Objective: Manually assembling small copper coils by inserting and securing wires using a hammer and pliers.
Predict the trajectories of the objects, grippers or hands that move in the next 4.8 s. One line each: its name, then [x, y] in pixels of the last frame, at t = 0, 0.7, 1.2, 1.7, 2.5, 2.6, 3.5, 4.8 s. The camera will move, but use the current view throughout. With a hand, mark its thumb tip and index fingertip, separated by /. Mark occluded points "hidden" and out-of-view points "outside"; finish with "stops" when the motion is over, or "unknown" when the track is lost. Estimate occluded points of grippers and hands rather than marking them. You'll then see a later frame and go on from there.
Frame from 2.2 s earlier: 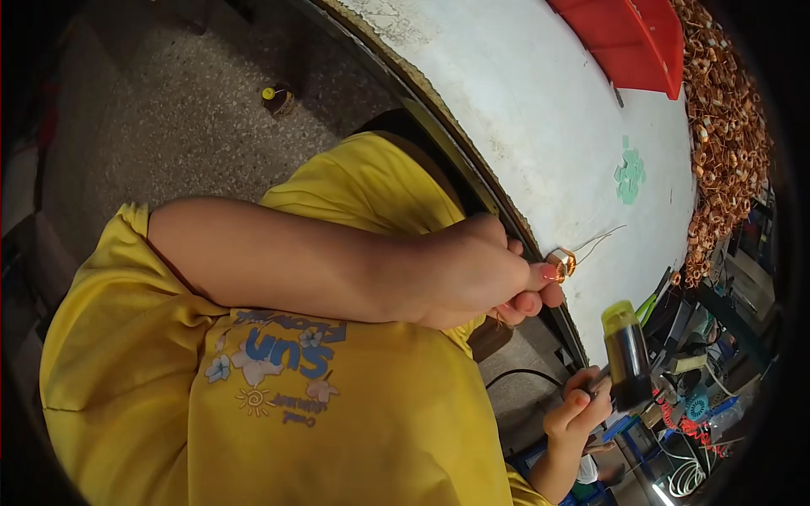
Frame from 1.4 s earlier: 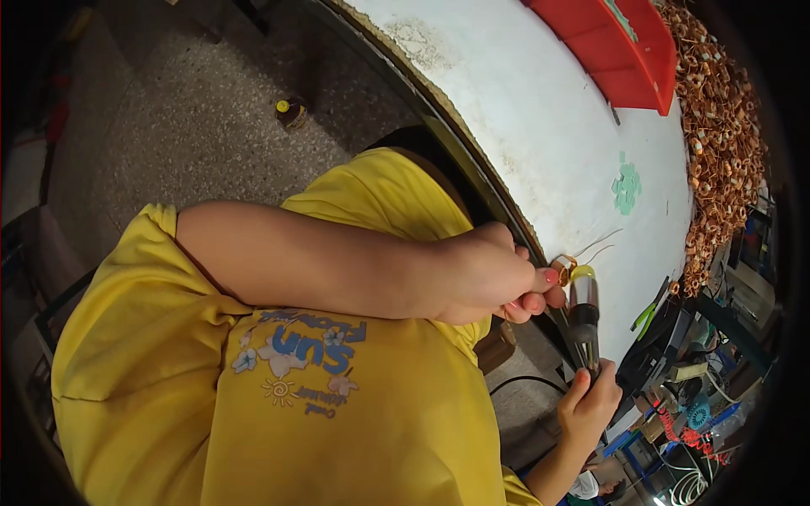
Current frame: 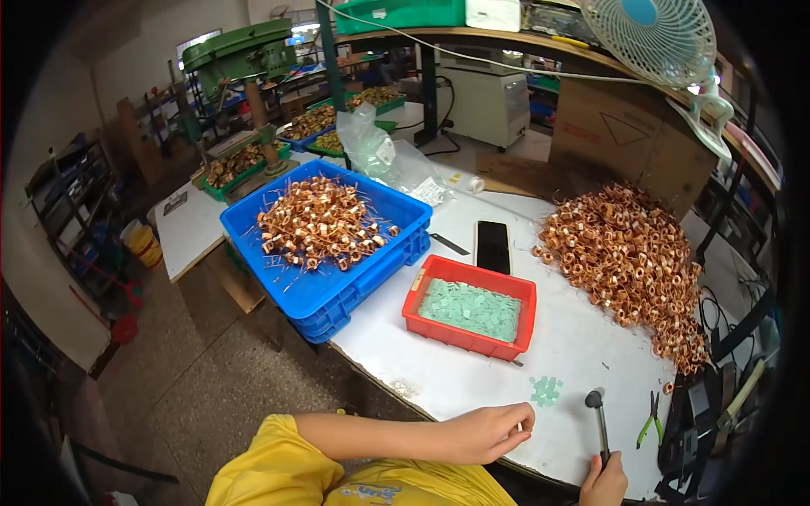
small mallet with yellow and black head: [604, 449] [610, 438] [616, 428] stops
left hand: [522, 437]/[525, 429] [516, 440]/[525, 432] [512, 444]/[520, 436] [508, 447]/[517, 439] [502, 450]/[511, 444] [504, 452]/[513, 446] [500, 452]/[511, 445] [500, 443]/[507, 442]
right hand: [600, 461]/[602, 461] [590, 381]/[604, 372] [478, 258]/[503, 241] [477, 245]/[501, 231] [473, 239]/[497, 231] [480, 242]/[500, 233] [644, 285]/[648, 280] [640, 279]/[646, 271]

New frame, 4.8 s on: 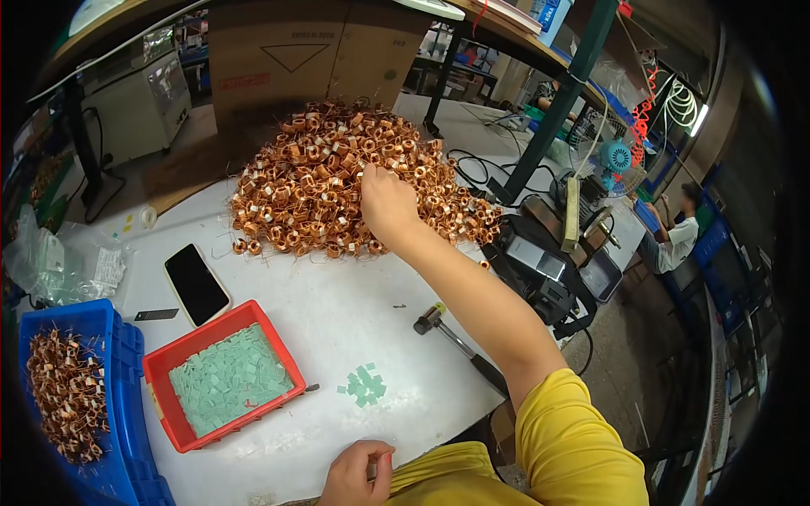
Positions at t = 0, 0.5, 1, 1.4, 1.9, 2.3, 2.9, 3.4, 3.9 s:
copper coil with wire leads: hidden hidden [428, 197] [443, 174] [415, 405] [416, 423] [451, 451] [443, 457] [461, 467]
copper coil with wire leads: hidden hidden [419, 229] [425, 235] [439, 273] stops
left hand: [382, 456]/[387, 451] [383, 456]/[388, 451] [382, 458]/[383, 449] [381, 454]/[380, 447] [404, 441]/[390, 407] [413, 434]/[407, 407] [443, 459]/[448, 434] [426, 462]/[433, 442] [444, 470]/[453, 451]
right hand: [374, 197]/[377, 186] [383, 210]/[388, 195] [427, 208]/[439, 208] [434, 192]/[446, 195] [430, 414]/[443, 404] [437, 431]/[437, 419] [441, 424]/[432, 414] [484, 453]/[486, 453] [430, 427]/[434, 432]

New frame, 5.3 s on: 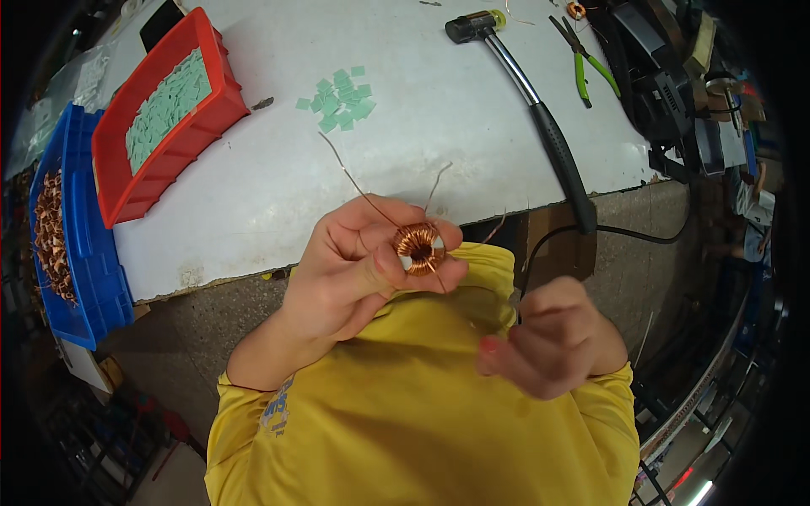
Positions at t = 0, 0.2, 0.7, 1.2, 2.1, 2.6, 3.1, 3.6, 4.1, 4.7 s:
copper coil with wire leads: [419, 248] [406, 243] [433, 252] [388, 268] [366, 242] [345, 216] [400, 203] [451, 229] [452, 241] [347, 203]
left hand: [397, 267]/[406, 207] [381, 260]/[391, 203] [411, 259]/[424, 228] [365, 255]/[365, 236] [354, 160]/[338, 164] [320, 180]/[342, 145] [417, 202]/[364, 208] [456, 237]/[446, 183] [443, 260]/[456, 232] [346, 223]/[375, 199]
right hand: [488, 336]/[493, 353] [458, 313]/[448, 322] [492, 244]/[487, 237] [485, 256]/[469, 261] [419, 220]/[418, 212] [458, 227]/[455, 225] [429, 272]/[424, 261] [492, 214]/[478, 212] [486, 205]/[475, 230] [385, 76]/[382, 72]

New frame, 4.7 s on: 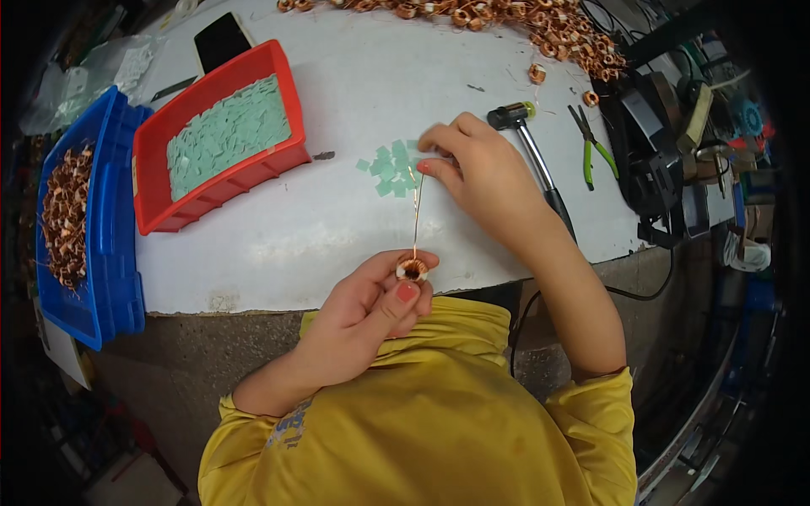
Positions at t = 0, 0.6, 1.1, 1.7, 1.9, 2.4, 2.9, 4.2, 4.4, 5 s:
copper coil with wire leads: [411, 271] [423, 279] [456, 294] [461, 292] [462, 293] [466, 294] [467, 289] [446, 255] stops
small green square spacer: [415, 164] [447, 235] [481, 321] [477, 311] [473, 309] [467, 304] [472, 298] [493, 298] [466, 272] [460, 261]
left hand: [411, 289]/[435, 270] [421, 302]/[444, 273] [452, 318]/[471, 288] [454, 319]/[470, 285] [452, 322]/[471, 287] [448, 325]/[469, 284] [454, 316]/[475, 291] [435, 270]/[440, 239] [438, 273]/[443, 252] [435, 282]/[438, 250]
right hand: [446, 157]/[443, 152] [503, 189]/[499, 170] [486, 325]/[491, 321] [489, 325]/[487, 326] [489, 323]/[476, 322] [488, 319]/[468, 315] [491, 305]/[477, 297] [504, 301]/[509, 287] [480, 287]/[478, 273] [476, 275]/[471, 262]

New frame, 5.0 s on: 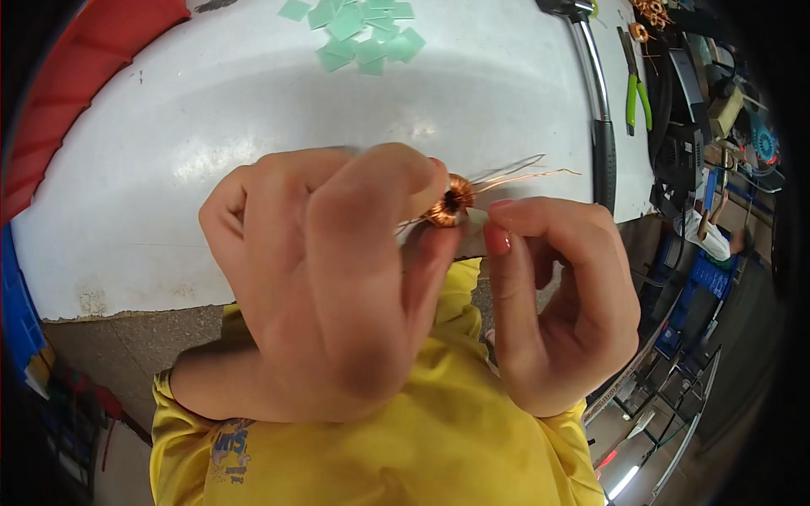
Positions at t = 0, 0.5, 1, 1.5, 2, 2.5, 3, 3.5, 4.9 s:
small mallet with yellow and black head: [602, 121] [602, 121] [602, 121] [602, 121] [729, 256] [686, 160] [624, 97] stops
copper coil with wire leads: [448, 200] [450, 197] [452, 195] [454, 193] [411, 205] [426, 196] [441, 187] [440, 198] hidden
small green square spacer: [477, 216] hidden hidden hidden hidden hidden [457, 133] stops
small green square spacer: hidden hidden hidden hidden hidden hidden [394, 38] [539, 102] hidden
left hand: [419, 243]/[438, 190] [406, 245]/[448, 171] [411, 236]/[453, 178] [425, 212]/[457, 194] [408, 213]/[433, 171] [423, 212]/[447, 163] [410, 216]/[421, 218] [411, 219]/[423, 219] [394, 225]/[417, 168]
right hand: [501, 242]/[505, 225] [499, 227]/[482, 213] [501, 227]/[481, 208] [625, 184]/[649, 166] [661, 322]/[651, 254] [648, 216]/[637, 205] [462, 57]/[449, 29] [533, 127]/[542, 107] [477, 219]/[471, 184]

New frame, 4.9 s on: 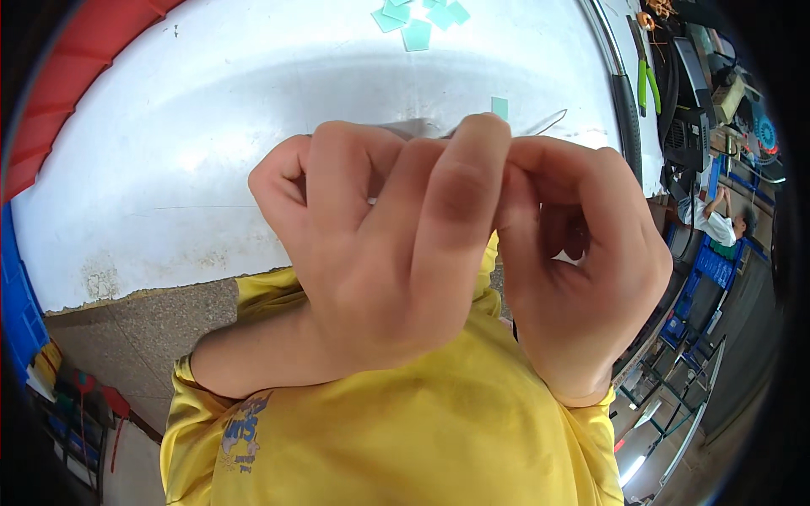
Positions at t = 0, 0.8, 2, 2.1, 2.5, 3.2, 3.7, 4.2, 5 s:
small mallet with yellow and black head: [620, 78] [636, 66] [614, 265] [585, 266] [585, 246] [610, 249] [613, 215] [640, 167] [599, 81]
copper coil with wire leads: hidden [502, 158] [477, 148] [476, 148] hidden hidden hidden hidden hidden
left hand: [433, 191]/[467, 127] [462, 170]/[490, 142] [460, 181]/[484, 148] [461, 180]/[486, 143] [453, 163]/[467, 101] [461, 176]/[463, 86] [461, 168]/[464, 102] unknown
right hand: [518, 180]/[516, 144] [640, 113]/[653, 94] [570, 321]/[585, 303] [569, 321]/[582, 300] [578, 299]/[584, 287] [580, 295]/[591, 288] [595, 278]/[607, 253] [618, 207]/[604, 198] [585, 84]/[611, 93]

